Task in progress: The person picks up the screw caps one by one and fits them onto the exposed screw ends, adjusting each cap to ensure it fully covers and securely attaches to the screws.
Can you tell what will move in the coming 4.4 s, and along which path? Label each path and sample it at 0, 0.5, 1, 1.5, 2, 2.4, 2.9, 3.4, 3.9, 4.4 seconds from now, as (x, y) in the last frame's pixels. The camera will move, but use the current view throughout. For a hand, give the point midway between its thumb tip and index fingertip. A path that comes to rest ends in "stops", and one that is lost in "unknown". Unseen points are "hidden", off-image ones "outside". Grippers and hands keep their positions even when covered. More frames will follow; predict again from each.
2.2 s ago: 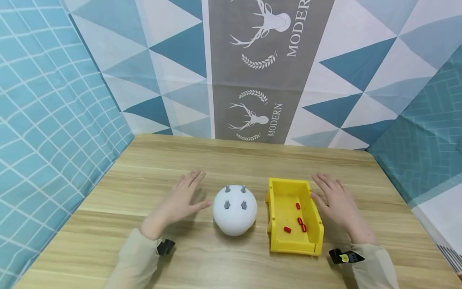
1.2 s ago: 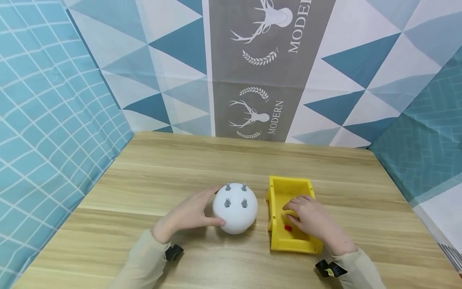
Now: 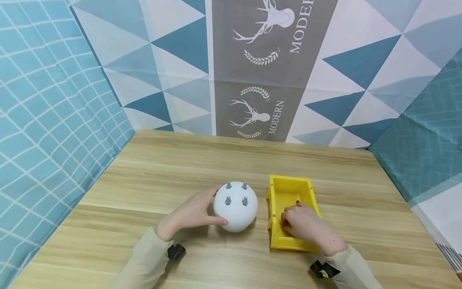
red screw cap: hidden hidden (283, 218) (282, 210) (280, 202) (277, 194) hidden hidden hidden hidden
right hand: (283, 228) (281, 227) (278, 220) (276, 214) (276, 205) (273, 199) (264, 192) (255, 186) (248, 184) (242, 182)

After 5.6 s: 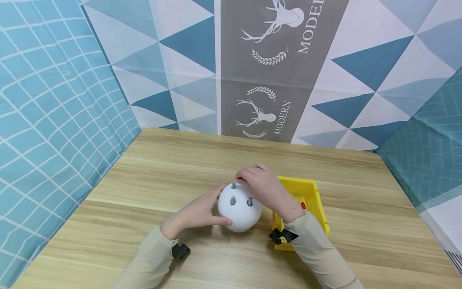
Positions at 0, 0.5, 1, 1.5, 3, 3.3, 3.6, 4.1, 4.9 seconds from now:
right hand: (234, 181) (229, 182) (227, 184) (227, 185) (239, 180) (249, 178) (259, 177) (275, 182) (287, 201)

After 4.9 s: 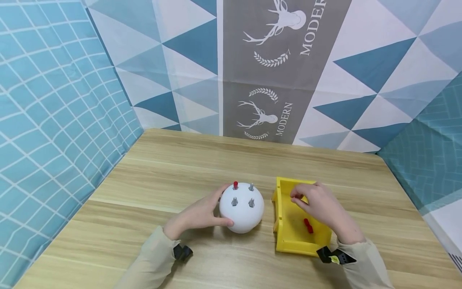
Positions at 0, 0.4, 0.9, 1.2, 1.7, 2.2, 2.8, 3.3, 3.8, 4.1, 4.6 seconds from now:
right hand: (288, 202) (293, 209) (295, 218) (298, 222) (303, 223) (303, 222) (303, 218) (301, 217) (300, 213) (295, 211) (288, 199)

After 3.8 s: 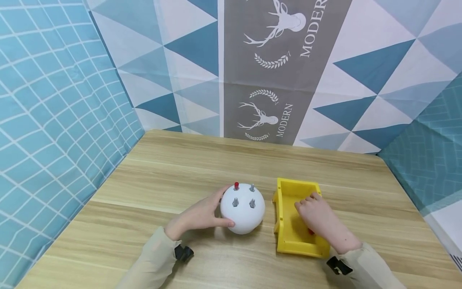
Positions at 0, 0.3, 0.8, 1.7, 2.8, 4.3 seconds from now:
right hand: (300, 213) (296, 212) (289, 200) (267, 190) (249, 185) (244, 187)

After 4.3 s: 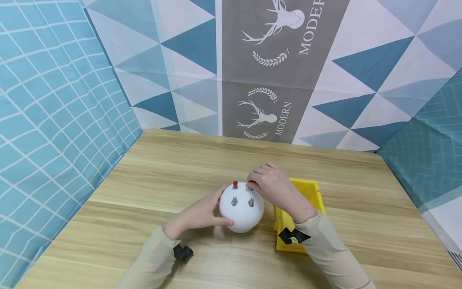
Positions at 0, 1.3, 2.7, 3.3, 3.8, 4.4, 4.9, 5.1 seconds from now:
right hand: (243, 186) (248, 191) (288, 204) (298, 217) (302, 226) stops

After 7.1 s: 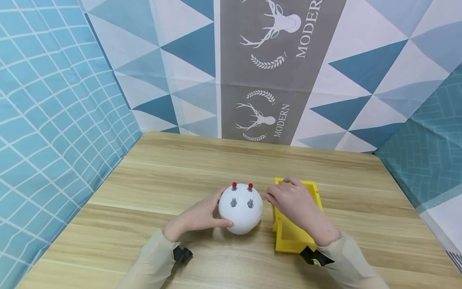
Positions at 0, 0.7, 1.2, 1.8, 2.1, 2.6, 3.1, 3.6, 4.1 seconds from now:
red screw cap: hidden (240, 192) hidden hidden hidden hidden hidden (233, 199) (234, 199)
right hand: (264, 199) (237, 194) (227, 194) (222, 198) (223, 199) (223, 202) (223, 202) (230, 200) (247, 199)

